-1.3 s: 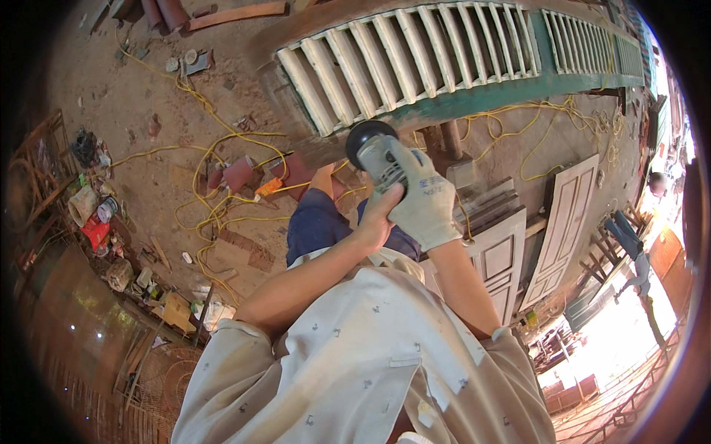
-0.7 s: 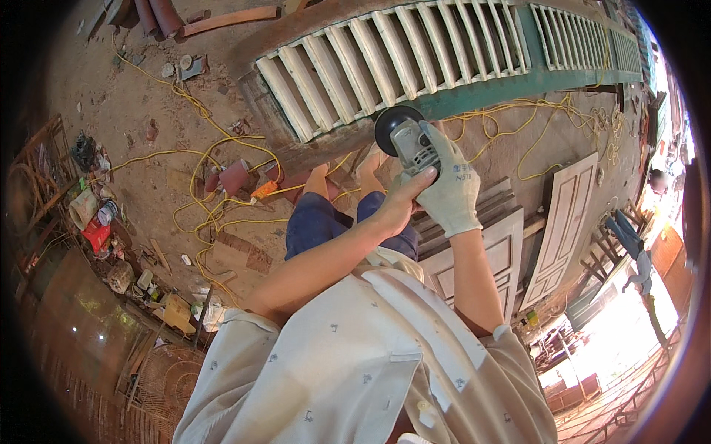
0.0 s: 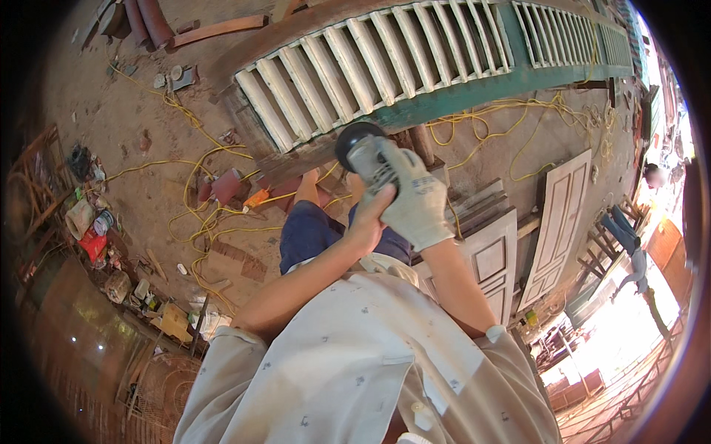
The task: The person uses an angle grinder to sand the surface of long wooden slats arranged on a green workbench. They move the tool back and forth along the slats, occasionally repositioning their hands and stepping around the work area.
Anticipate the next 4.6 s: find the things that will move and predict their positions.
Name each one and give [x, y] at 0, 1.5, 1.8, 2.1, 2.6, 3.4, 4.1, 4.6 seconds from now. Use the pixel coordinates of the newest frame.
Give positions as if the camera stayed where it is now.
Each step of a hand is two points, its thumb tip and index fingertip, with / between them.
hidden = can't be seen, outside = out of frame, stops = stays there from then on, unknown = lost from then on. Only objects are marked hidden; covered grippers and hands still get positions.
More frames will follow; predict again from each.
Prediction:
gray angle grinder with black disc: [372, 162] [464, 130] [505, 134] [471, 149] [380, 161] [394, 154] [399, 150] [386, 153]
left hand: [386, 186]/[397, 174] [483, 149]/[486, 153] [519, 158]/[514, 162] [486, 175]/[484, 174] [394, 181]/[406, 173] [409, 172]/[422, 167] [411, 170]/[423, 165] [394, 178]/[405, 166]
right hand: [380, 192]/[383, 144] [467, 154]/[479, 114] [492, 156]/[524, 124] [462, 179]/[486, 142] [386, 192]/[395, 140] [405, 186]/[407, 136] [408, 180]/[414, 132] [393, 188]/[397, 136]

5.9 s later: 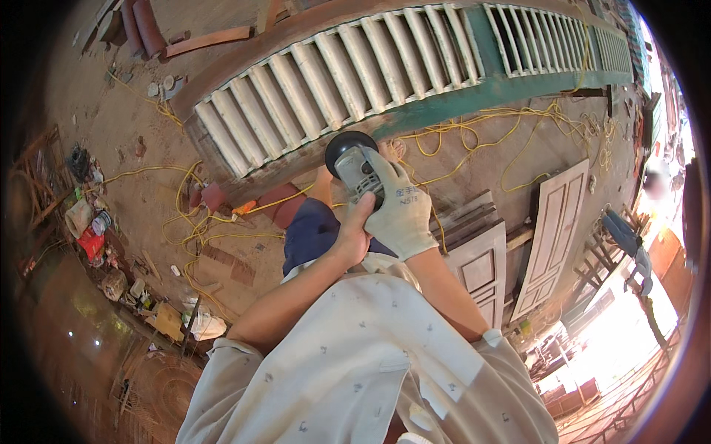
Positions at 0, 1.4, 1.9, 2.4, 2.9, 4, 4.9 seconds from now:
gray angle grinder with black disc: [358, 172] [382, 156] [450, 133] [439, 139] [416, 143] [406, 152] [386, 161]
left hand: [366, 194]/[383, 184] [383, 175]/[402, 169] [460, 152]/[466, 153] [448, 159]/[456, 162] [426, 163]/[439, 159] [414, 170]/[428, 169] [398, 181]/[413, 174]
right hand: [365, 203]/[372, 154] [395, 187]/[400, 140] [455, 158]/[467, 120] [447, 166]/[457, 125] [427, 172]/[433, 127] [416, 179]/[424, 133] [399, 187]/[404, 142]

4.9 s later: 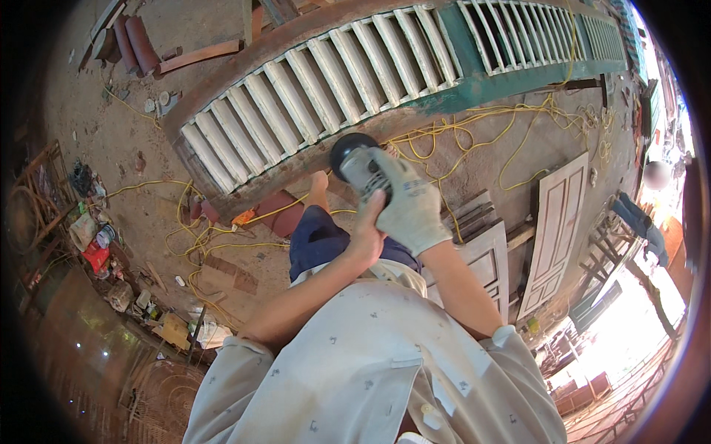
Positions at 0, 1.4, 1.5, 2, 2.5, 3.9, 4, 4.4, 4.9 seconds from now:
gray angle grinder with black disc: [364, 171] [389, 155] [419, 143] [465, 161] [442, 163] [396, 152] [389, 153] [413, 142] [443, 132]
left hand: [378, 190]/[394, 181] [398, 174]/[415, 168] [432, 164]/[443, 166] [472, 188]/[471, 180] [452, 190]/[457, 184] [408, 169]/[420, 159] [398, 171]/[412, 161] [422, 162]/[435, 154] [454, 151]/[462, 145]
right hand: [379, 197]/[381, 151] [402, 183]/[408, 138] [427, 172]/[438, 131] [464, 196]/[491, 158] [444, 197]/[467, 158] [410, 179]/[408, 134] [404, 182]/[399, 136] [424, 174]/[423, 126] [453, 161]/[453, 115]

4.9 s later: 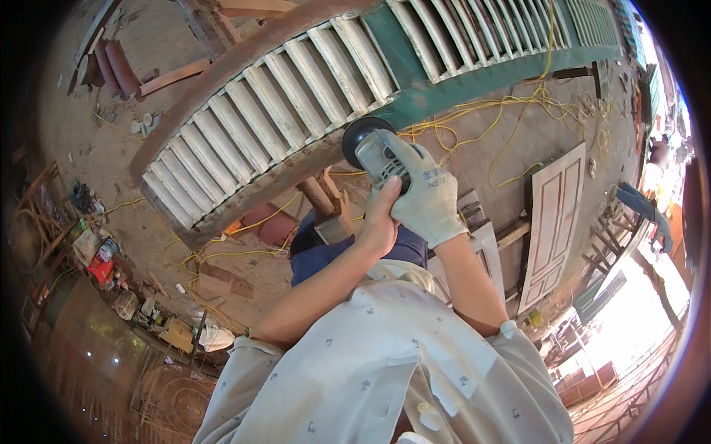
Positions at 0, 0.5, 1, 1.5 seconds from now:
gray angle grinder with black disc: [379, 157] [361, 164] [359, 168] [356, 170]
left hand: [391, 177]/[407, 166] [373, 184]/[390, 171] [376, 188]/[391, 173] [369, 190]/[386, 177]
right hand: [390, 188]/[388, 137] [378, 195]/[370, 145] [378, 198]/[370, 148] [375, 203]/[368, 153]

